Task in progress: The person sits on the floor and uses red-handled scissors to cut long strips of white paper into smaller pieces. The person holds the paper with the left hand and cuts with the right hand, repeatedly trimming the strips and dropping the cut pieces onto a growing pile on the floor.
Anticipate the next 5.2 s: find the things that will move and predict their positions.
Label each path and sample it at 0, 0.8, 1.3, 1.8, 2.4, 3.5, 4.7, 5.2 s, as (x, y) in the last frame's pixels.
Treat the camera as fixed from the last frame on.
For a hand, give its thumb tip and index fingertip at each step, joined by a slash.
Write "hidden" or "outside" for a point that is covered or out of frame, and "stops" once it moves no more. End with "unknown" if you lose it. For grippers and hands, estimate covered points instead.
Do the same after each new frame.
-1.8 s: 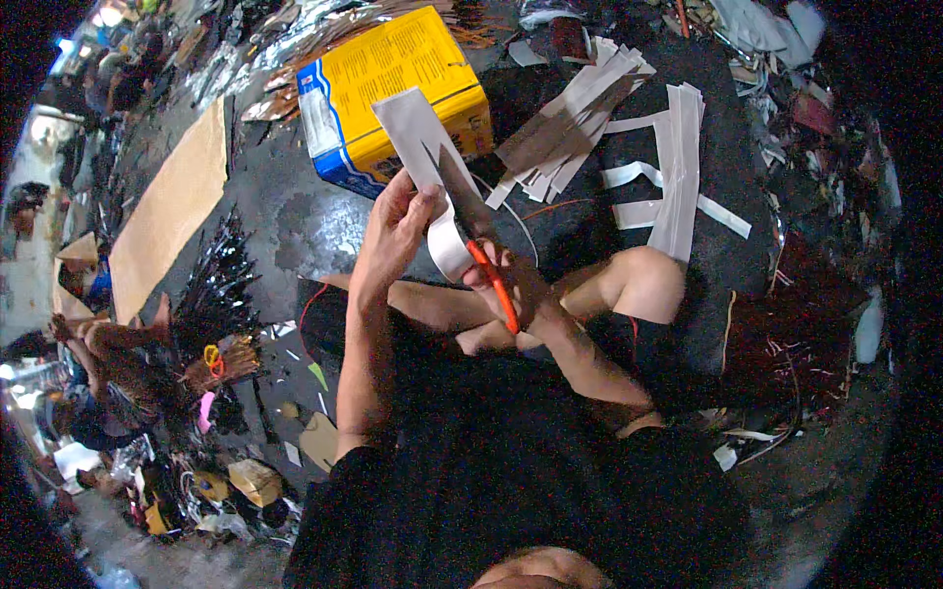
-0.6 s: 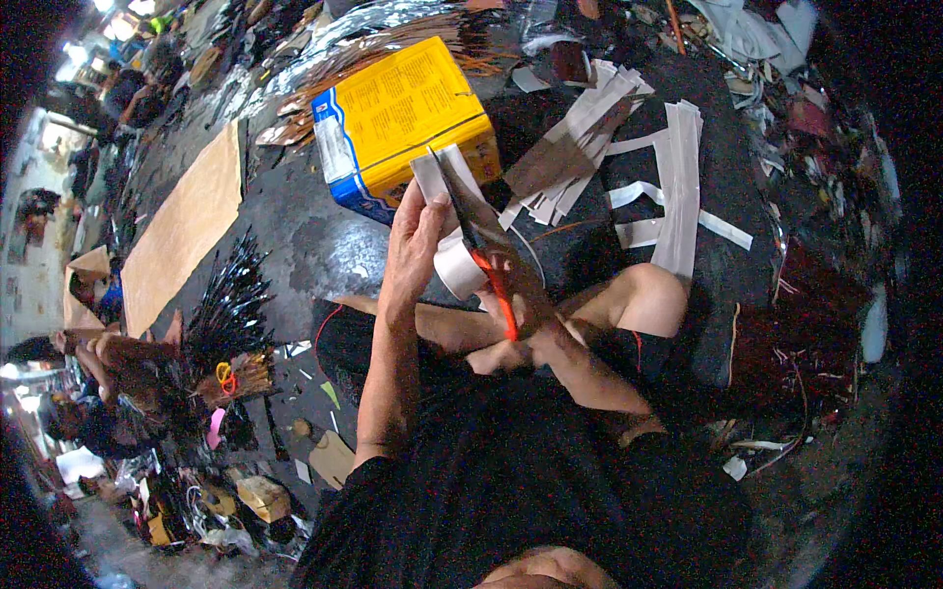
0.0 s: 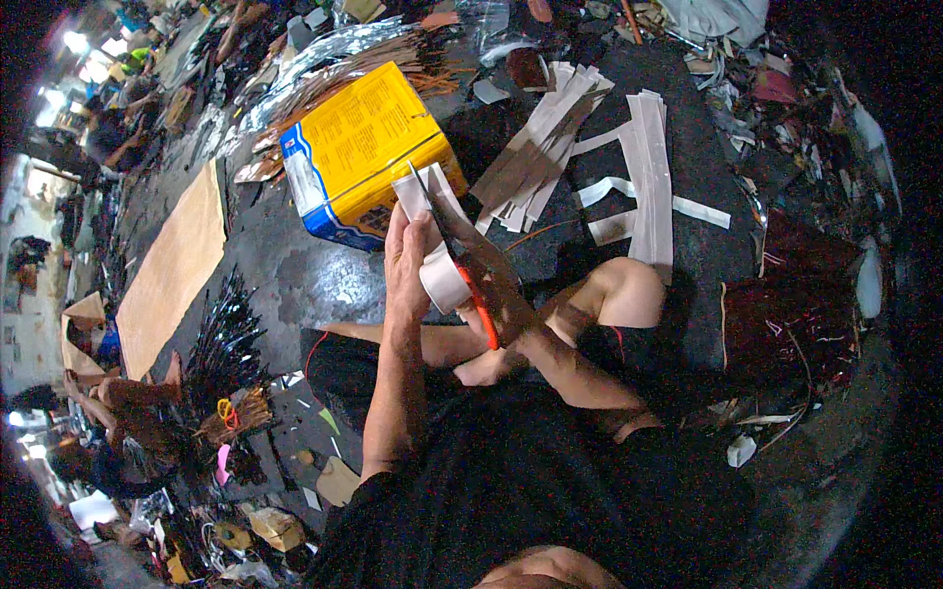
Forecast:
red-handled scissors: (458, 262) (547, 238) (632, 38) (672, 262) (686, 214) (487, 232) (469, 248) (472, 311)
white paper strip: (443, 268) (489, 233) (560, 109) hidden hidden hidden hidden hidden
white paper strip: hidden hidden hidden hidden hidden (387, 196) (358, 170) (373, 188)
left hand: (421, 212)/(425, 192) (478, 202)/(451, 158) (537, 176)/(536, 156) (492, 284)/(495, 273) (493, 288)/(494, 276) (391, 224)/(405, 245) (401, 240)/(408, 248) (418, 259)/(427, 263)
right hand: (453, 294)/(455, 256) (490, 283)/(518, 231) (608, 40)/(616, 41) (677, 270)/(682, 265) (676, 222)/(681, 223) (480, 258)/(484, 247) (483, 255)/(475, 251) (485, 347)/(480, 328)

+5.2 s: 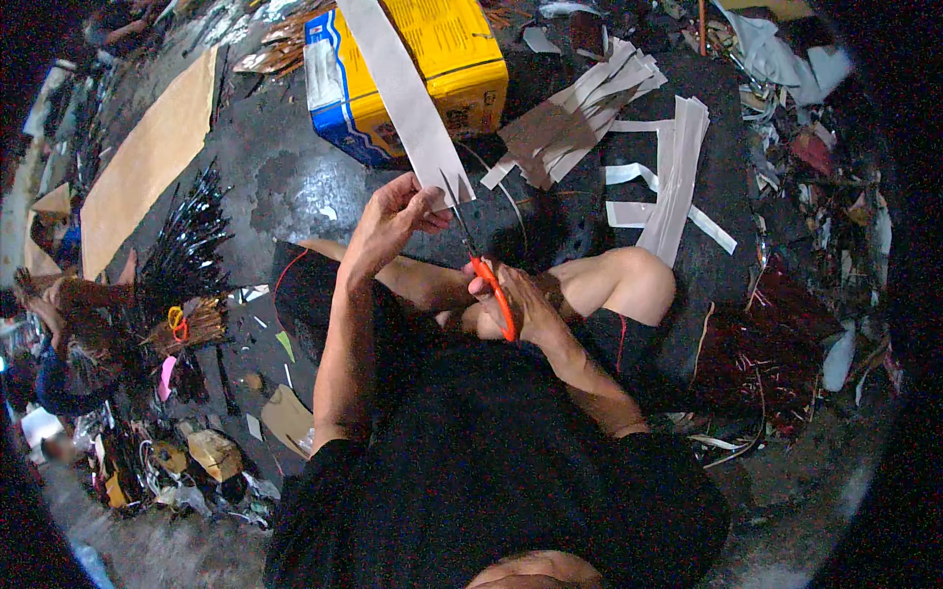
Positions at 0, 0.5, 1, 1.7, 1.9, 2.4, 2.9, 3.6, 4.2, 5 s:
red-handled scissors: (476, 259) (478, 267) (478, 263) (478, 250) (479, 257) (484, 265) (482, 264) (482, 250) (481, 251) (472, 226)
white paper strip: (404, 97) (411, 113) (416, 124) (432, 141) (431, 149) (437, 167) (441, 172) (458, 194) (459, 223) (450, 236)
left hand: (435, 188)/(441, 195) (435, 186)/(443, 185) (434, 184)/(443, 181) (448, 202)/(453, 195) (448, 198)/(454, 191) (442, 192)/(444, 175) (438, 180)/(444, 175) (451, 190)/(457, 188) (445, 183)/(450, 183) (432, 150)/(438, 146)
right hand: (481, 301)/(480, 279) (480, 303)/(477, 293) (483, 295)/(479, 290) (483, 267)/(476, 278) (490, 275)/(479, 284) (476, 292)/(479, 284) (471, 309)/(478, 290) (475, 281)/(475, 263) (450, 315)/(463, 263) (473, 279)/(475, 251)

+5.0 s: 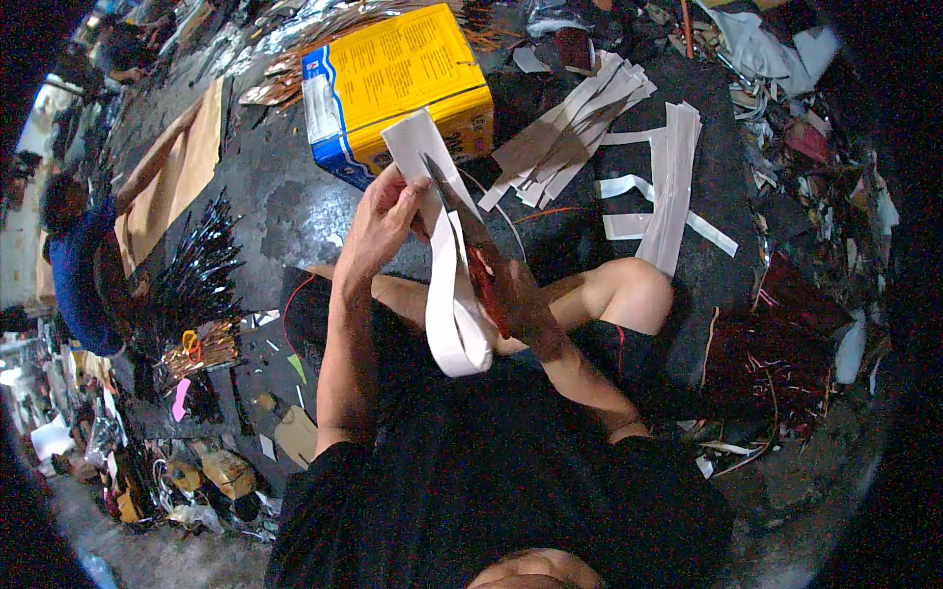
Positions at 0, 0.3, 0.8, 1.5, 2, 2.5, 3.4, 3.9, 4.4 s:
red-handled scissors: (467, 247) (473, 251) (468, 242) (616, 217) (733, 92) (684, 263) (671, 263) (817, 185) (778, 94)
white paper strip: (445, 258) (434, 281) (465, 269) (532, 220) (644, 133) hidden hidden hidden hidden
white paper strip: hidden hidden hidden hidden hidden hidden hidden (770, 140) (603, 119)
left hand: (424, 178)/(430, 174) (423, 179)/(434, 176) (432, 169)/(442, 167) (530, 132)/(502, 76) (591, 215)/(583, 202) (513, 231)/(514, 223) (506, 256)/(507, 244) (559, 223)/(555, 190) (526, 230)/(532, 198)
right hand: (469, 298)/(472, 271) (468, 294)/(468, 271) (470, 271)/(464, 259) (540, 247)/(578, 203) (722, 66)/(726, 61) (688, 262)/(698, 257) (679, 279)/(683, 272) (801, 170)/(803, 157) (748, 96)/(728, 61)

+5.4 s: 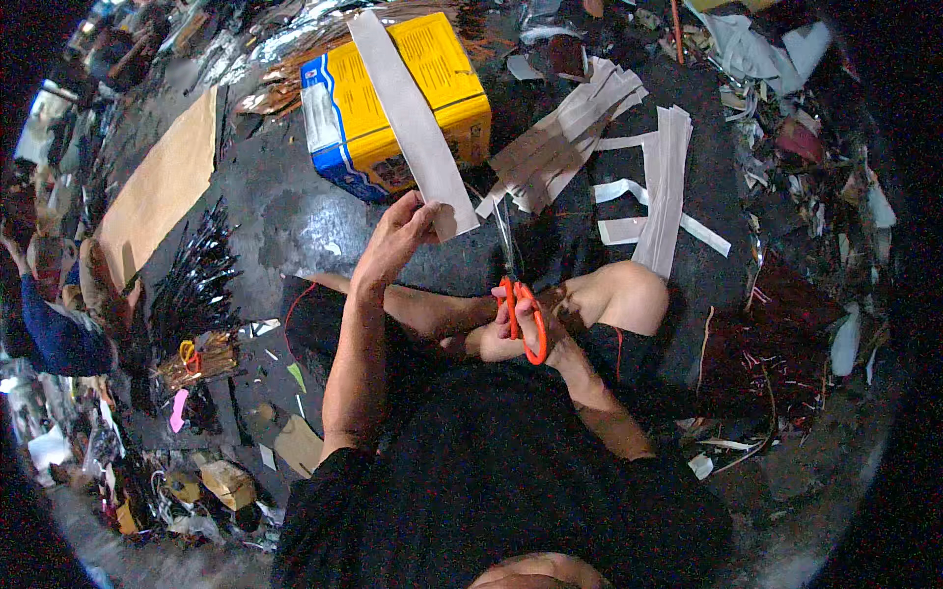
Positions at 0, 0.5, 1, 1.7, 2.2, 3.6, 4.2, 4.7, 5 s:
red-handled scissors: (511, 280) (488, 297) (488, 295) (483, 285) (481, 282) (481, 290) (478, 276) (473, 264) (472, 253)
white paper strip: (414, 128) (425, 142) (433, 152) (437, 174) (439, 186) (443, 216) (448, 222) (449, 225) (447, 216)
left hand: (434, 202)/(443, 206) (447, 220)/(453, 224) (453, 230)/(458, 227) (453, 236)/(460, 234) (455, 239)/(461, 236) (437, 219)/(443, 217) (441, 219)/(447, 218) (436, 206)/(444, 200) (427, 182)/(436, 179)
right hand: (521, 308)/(498, 292) (493, 331)/(480, 313) (488, 331)/(487, 304) (483, 314)/(483, 302) (478, 316)/(486, 301) (479, 322)/(480, 301) (473, 311)/(479, 282) (476, 303)/(481, 277) (470, 306)/(474, 266)

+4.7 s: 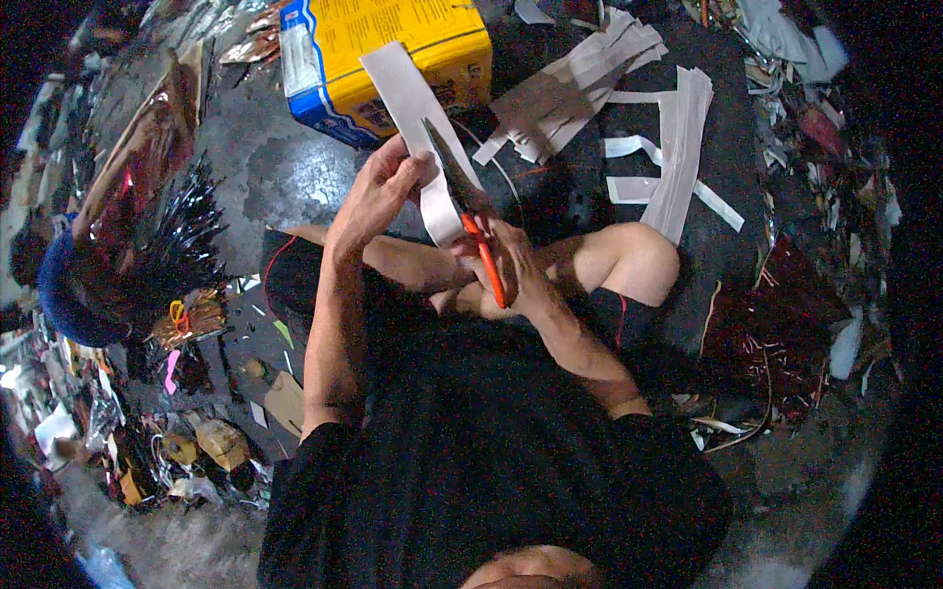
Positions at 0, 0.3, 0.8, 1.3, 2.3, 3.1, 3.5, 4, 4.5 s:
red-handled scissors: (466, 216) (464, 205) (461, 199) (462, 196) (576, 171) outside (671, 196) (683, 222) (717, 164)
white paper strip: (438, 174) (435, 163) (433, 171) (430, 200) (498, 116) (620, 62) hidden hidden hidden
left hand: (423, 152)/(434, 145) (411, 125)/(423, 122) (411, 111)/(421, 98) (403, 91)/(412, 79) (461, 63)/(423, 11) (575, 127)/(571, 103) (490, 183)/(489, 169) (511, 211)/(512, 196) (510, 229)/(510, 206)
right hand: (467, 261)/(474, 232) (460, 264)/(466, 220) (455, 290)/(461, 217) (456, 239)/(454, 195) (550, 179)/(551, 151) outside (664, 198)/(672, 196) (672, 233)/(686, 230) (708, 179)/(720, 177)

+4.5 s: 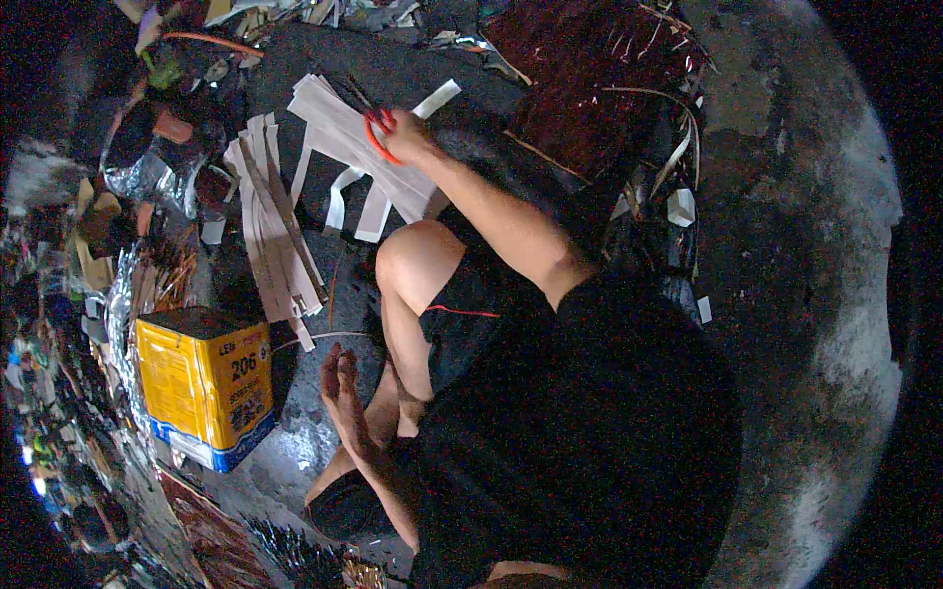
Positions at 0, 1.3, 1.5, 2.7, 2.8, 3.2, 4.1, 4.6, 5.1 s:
red-handled scissors: (371, 116) (262, 361) (262, 371) (360, 401) (352, 400) (356, 401) (347, 410) (356, 390) (338, 399)
white paper strip: hidden (214, 388) (202, 393) (225, 396) (229, 394) (241, 396) (266, 407) (277, 405) (290, 408)
left hand: (352, 369)/(341, 354) (257, 436)/(278, 434) (280, 420)/(292, 418) (297, 410)/(300, 400) (303, 411)/(305, 400) (292, 411)/(295, 399) stops
right hand: (383, 131)/(386, 114) (274, 356)/(274, 357) (275, 372)/(273, 367) (384, 414)/(376, 402) (373, 416)/(375, 403) (370, 411)/(377, 406) (367, 424)/(361, 416) (383, 399)/(379, 391) (359, 417)/(362, 406)

